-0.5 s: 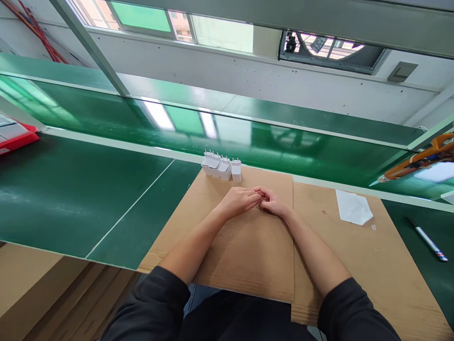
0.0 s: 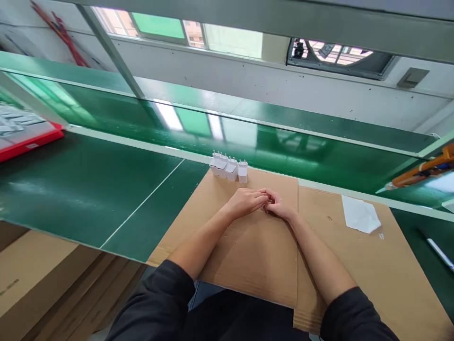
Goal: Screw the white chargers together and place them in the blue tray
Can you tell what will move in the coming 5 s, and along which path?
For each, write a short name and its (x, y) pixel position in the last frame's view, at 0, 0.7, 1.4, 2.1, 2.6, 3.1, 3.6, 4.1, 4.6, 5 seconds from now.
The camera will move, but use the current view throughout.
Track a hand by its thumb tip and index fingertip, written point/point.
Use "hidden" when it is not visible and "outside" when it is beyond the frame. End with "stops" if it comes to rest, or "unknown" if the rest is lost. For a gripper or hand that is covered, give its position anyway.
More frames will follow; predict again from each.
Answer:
left hand: (267, 200)/(265, 202) (263, 194)/(269, 193) (268, 194)/(270, 192) (268, 193)/(271, 190) (268, 194)/(272, 189) (269, 193)/(272, 190) (270, 194)/(273, 189) (263, 180)/(262, 171) (262, 182)/(263, 177) (262, 182)/(263, 176)
right hand: (268, 208)/(257, 196) (262, 201)/(260, 189) (263, 202)/(261, 191) (263, 203)/(261, 194) (263, 202)/(261, 194) (260, 202)/(259, 196) (262, 203)/(263, 197) (264, 197)/(264, 179) stops

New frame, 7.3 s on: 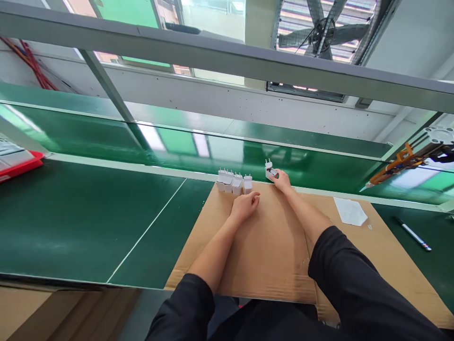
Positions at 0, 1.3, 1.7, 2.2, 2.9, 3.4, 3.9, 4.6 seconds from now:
white charger: (271, 172) (286, 216) (283, 211) (284, 213) (284, 213) (283, 209) (264, 191) (252, 186)
left hand: (258, 198)/(260, 195) (279, 220)/(276, 209) (279, 217)/(278, 209) (280, 217)/(280, 206) (280, 216)/(278, 211) (274, 208)/(274, 203) (215, 179)/(206, 175) (227, 182)/(217, 176)
right hand: (270, 177)/(272, 172) (279, 219)/(280, 211) (278, 215)/(276, 207) (284, 213)/(279, 207) (287, 211)/(280, 208) (282, 208)/(281, 207) (262, 186)/(267, 185) (250, 182)/(255, 184)

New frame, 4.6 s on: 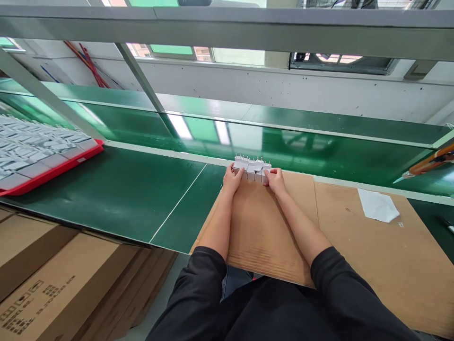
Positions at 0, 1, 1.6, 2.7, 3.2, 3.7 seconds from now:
left hand: (243, 168)/(234, 163) (259, 175)/(258, 166) (258, 178)/(260, 171) (260, 179)/(262, 172) (261, 178)/(261, 172) (264, 176)/(264, 167)
right hand: (265, 170)/(271, 172) (263, 169)/(265, 167) (263, 170)/(266, 169) (262, 172)/(264, 167) (262, 172)/(264, 167) (262, 171)/(264, 163)

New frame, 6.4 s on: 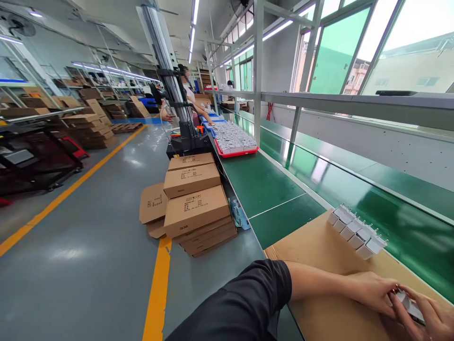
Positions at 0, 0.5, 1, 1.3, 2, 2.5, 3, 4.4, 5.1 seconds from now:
white charger: (407, 305) (418, 311) (412, 307) (419, 311) (416, 311) (418, 311) (408, 307) (386, 268) (390, 266)
left hand: (403, 320)/(398, 302) (412, 324)/(411, 299) (409, 317)/(406, 296) (401, 312)/(402, 299) (396, 314)/(401, 303) (394, 308)/(397, 303) (384, 289)/(388, 285) (368, 279)/(371, 277) (390, 308)/(392, 290)

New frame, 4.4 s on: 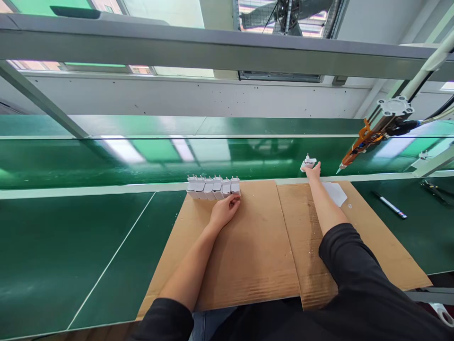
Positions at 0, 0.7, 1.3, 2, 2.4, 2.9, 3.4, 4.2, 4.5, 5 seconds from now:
white charger: (309, 165) (251, 198) (245, 203) (248, 206) (248, 206) (249, 206) (248, 197) (251, 187) (250, 186) (246, 185)
left hand: (238, 202)/(240, 198) (251, 206)/(248, 195) (251, 206)/(250, 197) (251, 207)/(252, 196) (251, 207)/(251, 196) (252, 210)/(249, 200) (245, 195)/(243, 191) (255, 209)/(255, 198) (254, 208)/(254, 195) (250, 203)/(246, 192)
right hand: (303, 169)/(316, 162) (256, 203)/(257, 194) (252, 200)/(246, 193) (252, 198)/(248, 199) (252, 199)/(246, 198) (254, 202)/(252, 195) (255, 193)/(254, 190) (256, 187)/(257, 183) (254, 186)/(255, 183) (250, 195)/(245, 184)

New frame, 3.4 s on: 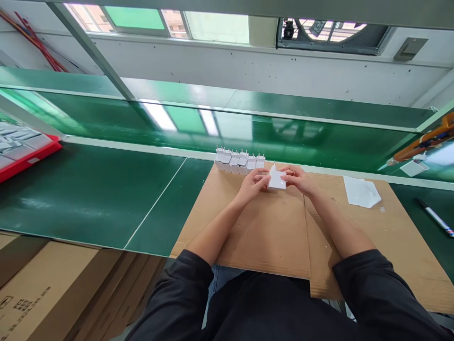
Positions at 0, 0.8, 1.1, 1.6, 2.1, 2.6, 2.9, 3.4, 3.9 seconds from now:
white charger: (277, 178) (278, 169) (277, 168) (272, 167) (266, 168) stops
white charger: (414, 167) (414, 167) (414, 167) (414, 167) (414, 167) (351, 159) (327, 158) (281, 190) (280, 186)
left hand: (270, 176)/(268, 173) (277, 192)/(278, 182) (276, 192)/(278, 178) (272, 186)/(270, 173) (267, 190)/(271, 175) (268, 191)/(271, 175) (269, 190)/(273, 177) (281, 195)/(281, 187) (282, 195)/(282, 187)
right hand: (281, 177)/(279, 174) (281, 171)/(282, 167) (279, 170)/(280, 167) (274, 177)/(270, 166) (273, 181)/(266, 166) (341, 165)/(364, 158) (325, 164)/(329, 159) (282, 198)/(278, 178) (281, 184)/(278, 179)

